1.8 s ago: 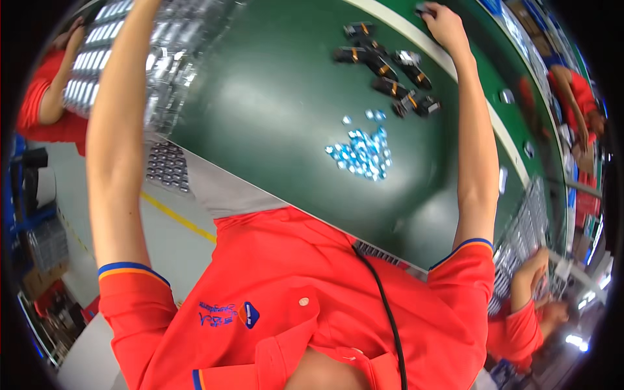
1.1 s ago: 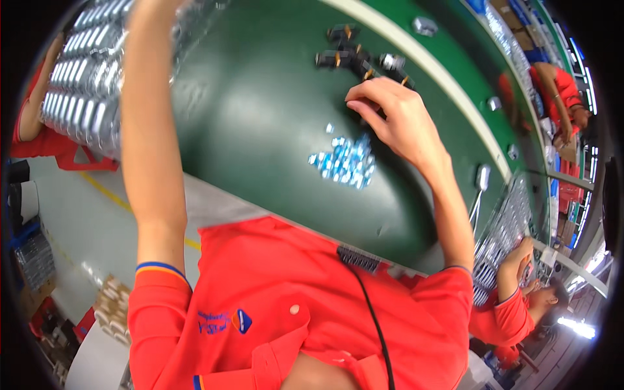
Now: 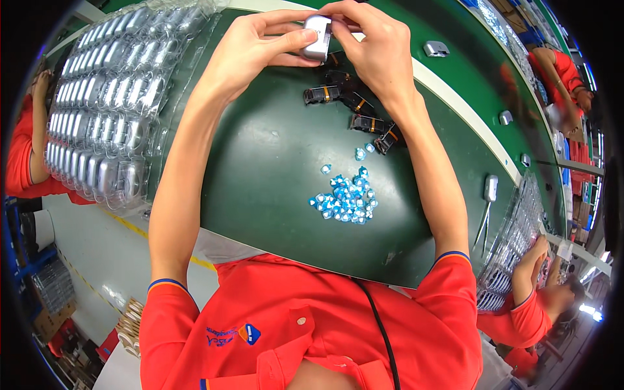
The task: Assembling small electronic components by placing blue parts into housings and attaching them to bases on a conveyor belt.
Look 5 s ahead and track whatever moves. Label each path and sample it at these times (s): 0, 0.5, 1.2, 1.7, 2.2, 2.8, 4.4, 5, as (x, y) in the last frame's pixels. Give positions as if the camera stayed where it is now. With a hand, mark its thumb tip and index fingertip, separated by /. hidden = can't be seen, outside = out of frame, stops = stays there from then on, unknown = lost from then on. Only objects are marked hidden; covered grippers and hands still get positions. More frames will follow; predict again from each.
silver housing: (316, 38) (317, 26) (289, 13) (300, 21) (298, 22) (299, 23) (413, 43) (413, 43)
black base with orange stripe: outside outside (345, 4) (320, 16) (317, 18) (316, 26) hidden hidden
small blue part: (326, 169) (326, 169) (326, 169) (326, 169) (326, 169) (326, 169) hidden (324, 149)
left hand: (311, 31)/(317, 17) (310, 41)/(319, 17) (285, 20)/(282, 3) (294, 24)/(293, 10) (295, 26)/(301, 16) (290, 26)/(292, 16) unknown
right hand: (332, 24)/(333, 13) (330, 25)/(323, 18) (347, 1)/outside (321, 32)/(332, 5) (319, 33)/(330, 11) (329, 28)/(326, 13) (331, 171)/(325, 163) (337, 129)/(334, 120)

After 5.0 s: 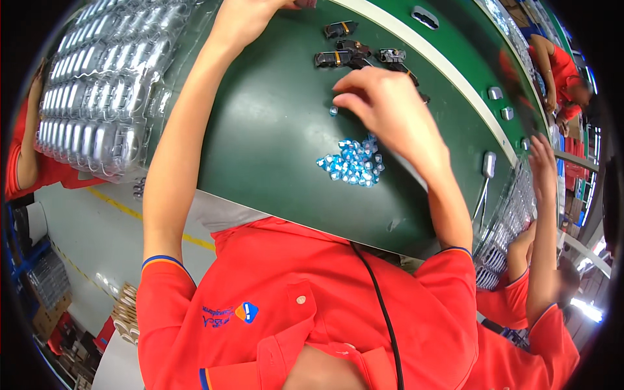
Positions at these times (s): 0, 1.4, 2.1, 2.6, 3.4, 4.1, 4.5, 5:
silver housing: (305, 4) (343, 1) outside outside outside outside (409, 8) (435, 18)
left hand: outside (312, 12)/outside (308, 2)/outside outside outside outside (76, 54)/(73, 39) (93, 56)/(90, 38)
right hand: (346, 94)/(342, 85) (337, 7)/(335, 1) (336, 8)/(333, 1) outside (325, 0)/outside outside (405, 12)/(409, 2) (378, 110)/(377, 100)

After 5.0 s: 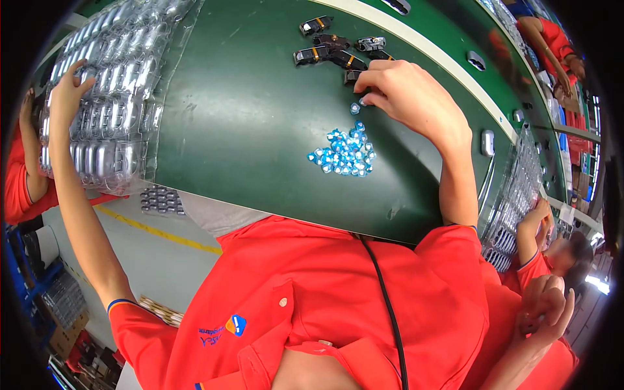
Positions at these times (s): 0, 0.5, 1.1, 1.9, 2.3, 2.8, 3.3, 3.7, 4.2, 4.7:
silver housing: (82, 76) outside outside outside outside outside outside outside outside outside
black base with orange stripe: outside outside outside outside outside outside outside outside (430, 8) outside
small blue part: (363, 100) (343, 44) outside hidden hidden hidden hidden hidden hidden hidden
left hand: (87, 79)/(82, 62) outside outside outside (310, 10)/outside (308, 4)/outside outside outside outside outside
right hand: (370, 99)/(367, 90) (348, 23)/(354, 23) outside outside outside outside (300, 4)/outside (289, 7)/outside (423, 11)/(435, 16) outside

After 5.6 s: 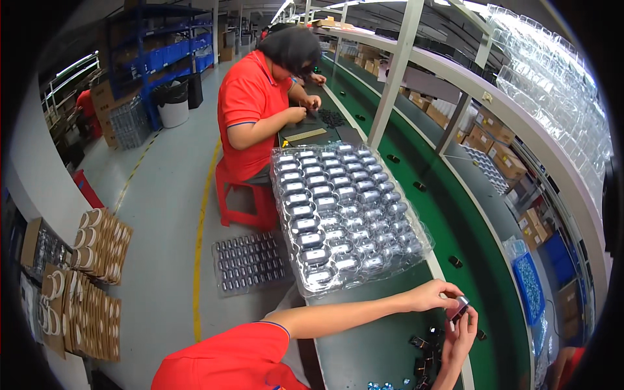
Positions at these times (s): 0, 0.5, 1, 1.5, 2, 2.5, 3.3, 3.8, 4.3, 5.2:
silver housing: (456, 308) (463, 304) (490, 366) (491, 380) stops
silver housing: hidden hidden hidden hidden (451, 319) (463, 328) (452, 344) (454, 348) (460, 319) (459, 325)
black base with orange stripe: (481, 334) (481, 334) (481, 334) (481, 334) (481, 334) (481, 334) (481, 334) (481, 334) (486, 368) (458, 327)
small blue part: (406, 381) (406, 381) (406, 381) (409, 379) (433, 358) (456, 335) hidden hidden hidden hidden
left hand: (456, 305)/(462, 298) (452, 311)/(462, 304) (346, 186)/(349, 177) (404, 213)/(407, 201) (448, 313)/(458, 302) (453, 319)/(463, 310) (450, 334)/(452, 332) (441, 343)/(456, 334) (446, 323)/(450, 312) (447, 331)/(454, 319)
right hand: (467, 315)/(466, 305) (455, 314)/(453, 303) (488, 364)/(498, 358) (417, 373)/(418, 367) (410, 375)/(415, 374) (458, 337)/(459, 332) (456, 338)/(460, 333) (457, 337)/(458, 329) (489, 366)/(492, 370) (451, 334)/(463, 324)

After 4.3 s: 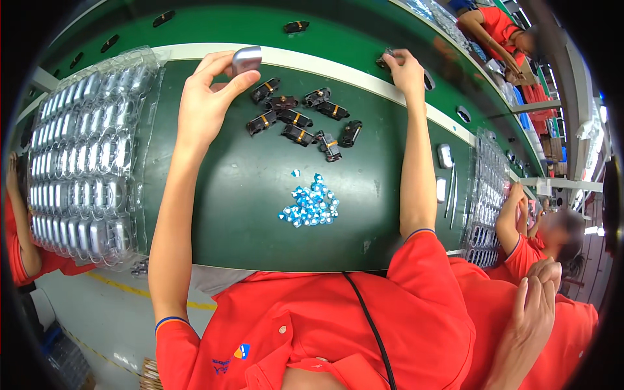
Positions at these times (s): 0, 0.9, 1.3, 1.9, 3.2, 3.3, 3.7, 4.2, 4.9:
silver housing: (247, 61) (246, 72) (261, 81) (275, 35) (264, 38) stops
black base with orange stripe: (386, 60) (233, 86) (242, 103) hidden hidden hidden hidden hidden hidden
black base with orange stripe: (296, 26) (296, 26) (296, 26) (296, 26) (266, 86) (256, 98) hidden hidden hidden
left hand: (257, 77)/(249, 61) (265, 84)/(260, 63) (273, 93)/(270, 65) (279, 51)/(282, 32) (242, 86)/(243, 77) (241, 88)/(244, 77) (287, 211)/(325, 142) (307, 228)/(347, 178) (320, 246)/(357, 183)
right hand: (387, 55)/(395, 57) (279, 79)/(279, 53) (286, 78)/(259, 69) (320, 80)/(316, 51) (280, 91)/(285, 76) (270, 93)/(278, 75) (221, 118)/(229, 79) (257, 125)/(271, 74) (282, 135)/(296, 67)

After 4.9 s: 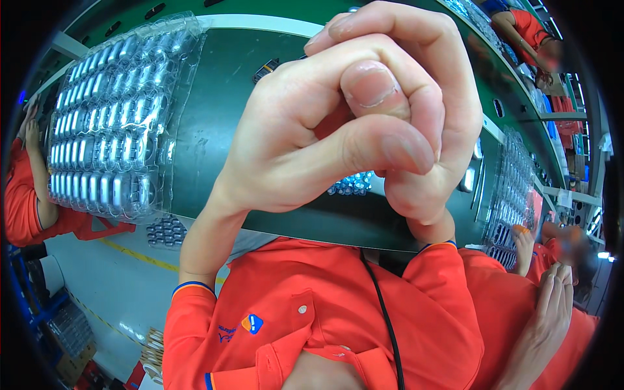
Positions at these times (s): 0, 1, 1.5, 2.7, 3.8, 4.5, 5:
silver housing: hidden hidden hidden (179, 49) (314, 38) (278, 14) (288, 14)
small blue part: (333, 141) (333, 141) (333, 141) (360, 71) hidden hidden hidden
left hand: (395, 160)/(417, 126) (300, 177)/(305, 183) (311, 252)/(305, 239) (156, 65)/(151, 34) (298, 45)/(325, 35) (272, 17)/outside (281, 4)/outside
right hand: (348, 74)/(364, 20) (251, 181)/(259, 160) (354, 200)/(358, 179) (368, 81)/(369, 73) (314, 33)/(313, 24) (300, 40)/(300, 28) (302, 42)/(300, 34)

